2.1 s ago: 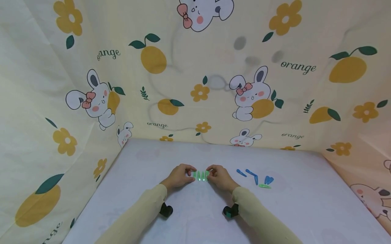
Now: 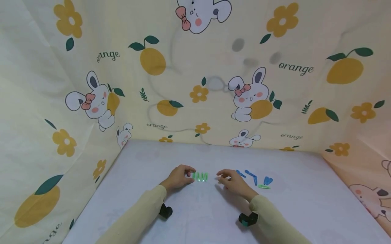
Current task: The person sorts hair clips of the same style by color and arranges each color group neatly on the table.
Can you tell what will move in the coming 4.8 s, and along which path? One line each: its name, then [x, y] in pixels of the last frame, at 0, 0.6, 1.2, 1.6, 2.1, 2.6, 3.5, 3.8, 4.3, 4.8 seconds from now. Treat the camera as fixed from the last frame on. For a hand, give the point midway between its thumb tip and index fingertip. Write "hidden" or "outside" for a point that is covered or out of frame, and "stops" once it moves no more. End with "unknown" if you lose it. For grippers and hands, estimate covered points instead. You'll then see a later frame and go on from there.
green snap hair clip: [264, 186] [264, 186] [264, 186] [264, 186] [264, 186] [264, 187] [262, 185] [262, 182] [260, 179] [255, 179]
right hand: [221, 177] [232, 178] [249, 178] [258, 180] [267, 186] [270, 188] [271, 188] [268, 182] [264, 176] [258, 171]

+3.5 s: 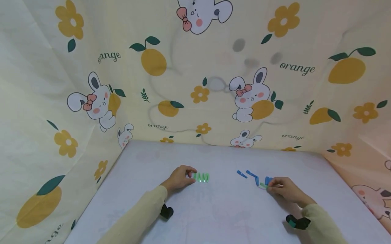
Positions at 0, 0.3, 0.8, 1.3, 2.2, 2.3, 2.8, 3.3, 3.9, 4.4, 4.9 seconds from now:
green snap hair clip: [264, 186] [263, 183] [261, 179] [257, 179] [243, 177] [242, 177] [234, 178] [223, 178] [213, 179] stops
right hand: [272, 189] [269, 183] [266, 176] [260, 172] [246, 170] [244, 171] [237, 173] [226, 173] [217, 173] stops

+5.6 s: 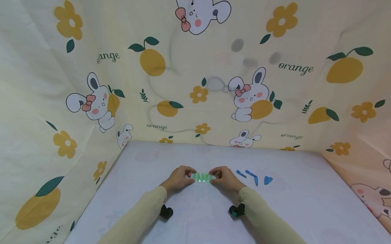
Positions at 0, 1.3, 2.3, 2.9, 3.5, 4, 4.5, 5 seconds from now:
left hand: [199, 177] [200, 177] [202, 171] [223, 172] [239, 178] [245, 179] [248, 181] [247, 183]
right hand: [213, 177] [214, 176] [228, 169] [249, 166] [255, 172] stops

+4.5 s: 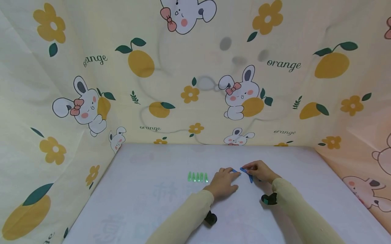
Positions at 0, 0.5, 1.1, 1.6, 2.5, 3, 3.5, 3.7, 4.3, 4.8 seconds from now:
blue snap hair clip: [236, 171] [238, 177] [237, 181] [237, 183] [239, 183] [235, 179] [229, 179] [222, 179] [205, 181] [192, 183]
left hand: [242, 179] [241, 181] [240, 182] [239, 184] [239, 183] [235, 179] [231, 177] [225, 178] [206, 180] [193, 186]

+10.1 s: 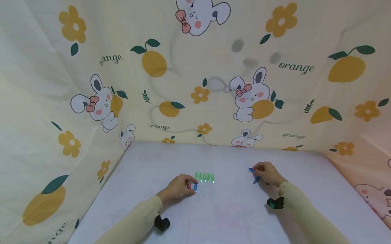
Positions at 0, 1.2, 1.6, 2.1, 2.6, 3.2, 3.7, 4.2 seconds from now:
blue snap hair clip: [252, 170] [239, 174] [231, 180] [222, 185] [211, 188] [201, 189] stops
right hand: [257, 171] [242, 173] [234, 179] [227, 184] [215, 188] [206, 187] stops

